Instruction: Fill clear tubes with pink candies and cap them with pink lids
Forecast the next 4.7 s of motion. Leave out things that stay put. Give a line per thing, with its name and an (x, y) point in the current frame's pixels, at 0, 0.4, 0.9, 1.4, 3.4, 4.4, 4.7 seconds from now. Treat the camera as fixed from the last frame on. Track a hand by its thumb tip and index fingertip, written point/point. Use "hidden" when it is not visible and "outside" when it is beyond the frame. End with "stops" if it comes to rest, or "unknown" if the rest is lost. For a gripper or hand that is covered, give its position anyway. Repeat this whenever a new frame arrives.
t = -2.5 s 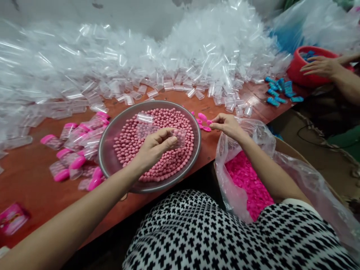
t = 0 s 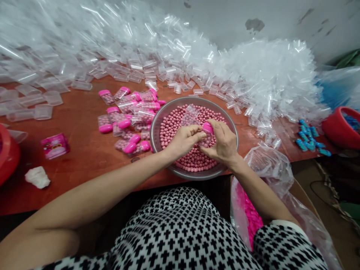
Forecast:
pink flip lid: hidden hidden hidden hidden (235, 141) (239, 132) (241, 127)
left hand: (208, 135)/(207, 139) (205, 134)/(205, 135) (204, 134)/(205, 136) (206, 136)/(206, 138) (184, 139)/(180, 144) (222, 140)/(220, 134) (221, 138)/(220, 134)
right hand: (200, 143)/(206, 120) (199, 141)/(207, 114) (200, 140)/(202, 119) (200, 140)/(202, 123) (242, 139)/(239, 136) unknown

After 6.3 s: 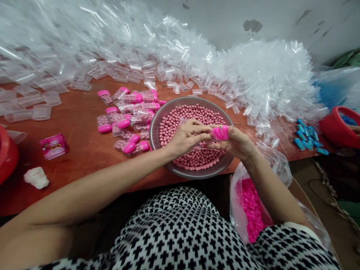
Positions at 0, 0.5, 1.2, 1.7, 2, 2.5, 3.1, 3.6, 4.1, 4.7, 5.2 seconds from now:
clear candy tube: hidden hidden (195, 144) (210, 144) (220, 144) (226, 137) (212, 135) (205, 131) (207, 130) (201, 138) hidden
pink flip lid: hidden hidden hidden (235, 129) (230, 129) (245, 125) (223, 124) (223, 119) (223, 115) (209, 133) hidden
left hand: (209, 137)/(213, 134) (208, 134)/(213, 132) (193, 142)/(189, 141) (204, 147)/(202, 150) (222, 146)/(214, 145) (230, 139)/(227, 137) (214, 138)/(215, 135) (209, 134)/(210, 132) (211, 134)/(212, 131) (204, 142)/(210, 139) (205, 139)/(207, 141)
right hand: (225, 130)/(211, 131) (215, 125)/(209, 130) (234, 126)/(227, 124) (254, 131)/(250, 131) (233, 132)/(230, 128) (243, 127)/(240, 125) (224, 136)/(220, 131) (221, 132)/(219, 125) (220, 130)/(218, 122) (209, 142)/(209, 143) (206, 137)/(195, 120)

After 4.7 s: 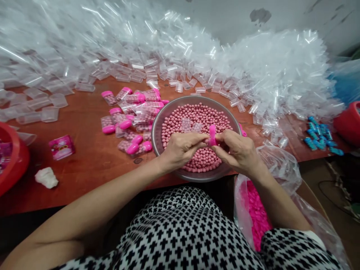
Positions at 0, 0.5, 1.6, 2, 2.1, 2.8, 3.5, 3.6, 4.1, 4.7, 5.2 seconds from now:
clear candy tube: (205, 140) hidden (171, 99) hidden hidden hidden hidden hidden hidden hidden hidden
pink flip lid: (213, 135) hidden (175, 91) hidden hidden hidden hidden hidden hidden hidden hidden
clear candy tube: hidden hidden (186, 127) (186, 127) (187, 124) (203, 127) (226, 132) (224, 137) (206, 134) (201, 133) (200, 136)
pink flip lid: hidden hidden hidden hidden hidden (240, 125) (253, 127) (249, 128) (220, 141) (208, 130) (207, 134)
left hand: (207, 144)/(214, 140) (209, 140)/(210, 142) (174, 104)/(173, 100) (186, 121)/(176, 123) (190, 127)/(179, 127) (205, 147)/(204, 152) (226, 139)/(226, 134) (223, 140)/(224, 136) (205, 135)/(208, 135) stops
right hand: (213, 144)/(213, 145) (209, 138)/(198, 121) (198, 137)/(212, 103) (222, 131)/(225, 117) (235, 129)/(237, 117) (245, 133)/(238, 129) (252, 127)/(249, 121) (247, 131)/(244, 121) (220, 145)/(212, 135) (209, 137)/(206, 128) (207, 140)/(202, 130)

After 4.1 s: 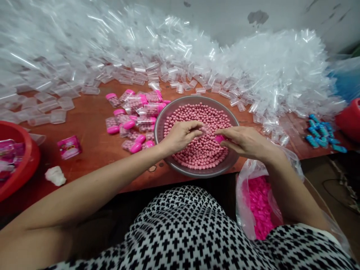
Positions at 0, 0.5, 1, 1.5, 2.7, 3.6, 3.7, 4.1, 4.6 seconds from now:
pink flip lid: (220, 139) (208, 128) (207, 132) (215, 131) hidden hidden hidden hidden hidden
right hand: (220, 142)/(212, 133) (209, 134)/(206, 126) (208, 137)/(202, 128) (223, 131)/(208, 128) (234, 117)/(232, 113) (216, 121)/(212, 112) (210, 118)/(205, 111) (215, 124)/(209, 116) (214, 121)/(207, 116)

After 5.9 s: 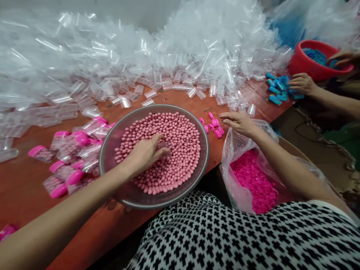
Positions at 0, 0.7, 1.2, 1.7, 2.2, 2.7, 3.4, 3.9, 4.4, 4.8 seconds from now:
clear candy tube: (164, 148) hidden hidden (176, 142) (176, 144) (168, 148) (168, 149) (167, 150) (163, 145) (150, 148)
pink flip lid: hidden hidden hidden (209, 121) (179, 139) (173, 146) (182, 143) (176, 144) (170, 136) (156, 138)
left hand: (167, 148)/(163, 145) (163, 152)/(169, 155) (184, 156)/(183, 158) (179, 147)/(180, 142) (177, 150)/(182, 147) (171, 148)/(176, 143) (172, 148)/(177, 143) (171, 146)/(176, 142) (163, 142)/(170, 139) (150, 145)/(158, 140)
right hand: (223, 121)/(217, 118) (216, 131)/(208, 131) (205, 131)/(200, 131) (205, 124)/(213, 120) (179, 146)/(176, 130) (176, 151)/(171, 149) (186, 138)/(178, 129) (169, 139)/(173, 144) (160, 120)/(158, 136) (143, 123)/(140, 146)

